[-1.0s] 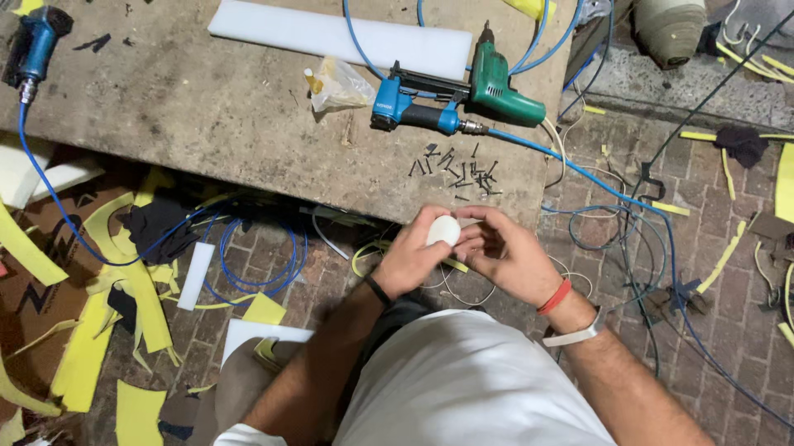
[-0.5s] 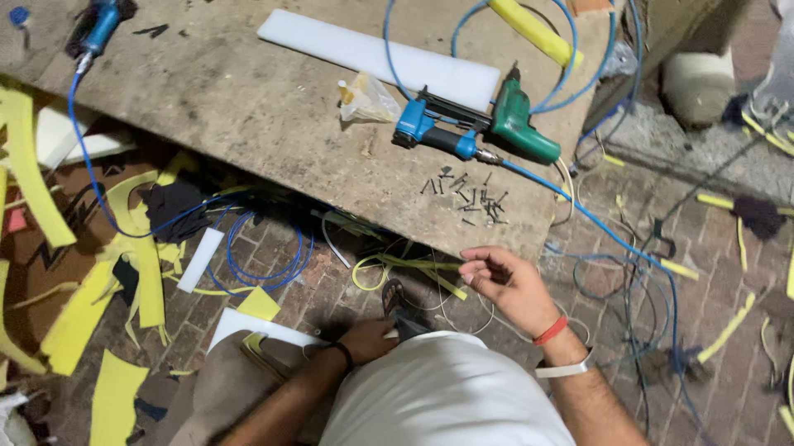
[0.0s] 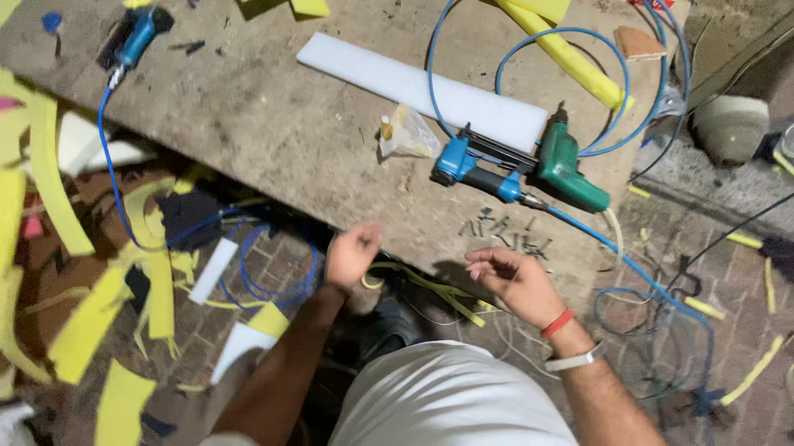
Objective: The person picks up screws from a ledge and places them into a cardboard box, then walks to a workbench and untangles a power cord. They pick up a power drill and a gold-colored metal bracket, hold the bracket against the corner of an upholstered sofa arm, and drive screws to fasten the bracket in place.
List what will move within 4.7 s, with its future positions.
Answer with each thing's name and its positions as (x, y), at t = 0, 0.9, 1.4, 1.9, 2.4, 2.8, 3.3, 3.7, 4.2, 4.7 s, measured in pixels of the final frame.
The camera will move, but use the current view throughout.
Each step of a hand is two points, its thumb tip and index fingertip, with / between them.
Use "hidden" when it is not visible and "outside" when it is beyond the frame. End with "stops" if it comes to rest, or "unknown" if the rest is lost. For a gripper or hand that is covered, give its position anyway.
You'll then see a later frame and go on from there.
clear plastic bag: (412, 134) (478, 273) (739, 402) hidden hidden hidden hidden hidden hidden hidden
gold metal bracket: (393, 133) (430, 252) (434, 254) (420, 236) (416, 231) stops
handful of black screws: (527, 244) (527, 244) (527, 244) (527, 244) (527, 244) (527, 244) (527, 244) (546, 278) (529, 272) (468, 245)
left hand: (377, 238)/(373, 230) (426, 229)/(425, 225) (434, 244)/(434, 238) (413, 236)/(430, 233) (461, 265)/(462, 277) (469, 281)/(472, 289) (482, 294)/(493, 295) (466, 292)/(476, 294) (476, 288)/(487, 286) (470, 250)/(475, 260)
right hand: (478, 273)/(469, 259) (531, 288)/(516, 281) (641, 393)/(631, 385) (507, 305)/(510, 302) (540, 316)/(548, 305) (542, 330)/(546, 323) (538, 301)/(542, 294) (544, 292)/(545, 285) (531, 295)/(530, 291) (495, 273)/(495, 268)

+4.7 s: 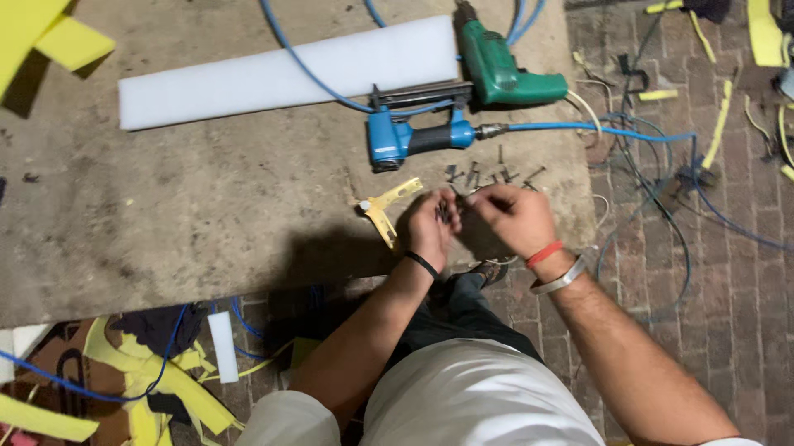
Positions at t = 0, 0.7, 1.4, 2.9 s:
gold metal bracket: (377, 207) (376, 202) (428, 275) (604, 442)
green power drill: (496, 71) (486, 56) (652, 20) (682, 382)
left hand: (436, 189)/(447, 196) (383, 216)/(371, 225) (435, 277)/(437, 271) (602, 445)/(594, 441)
right hand: (478, 205)/(474, 199) (510, 89)/(521, 59) (625, 92)/(620, 66) (694, 379)/(686, 371)

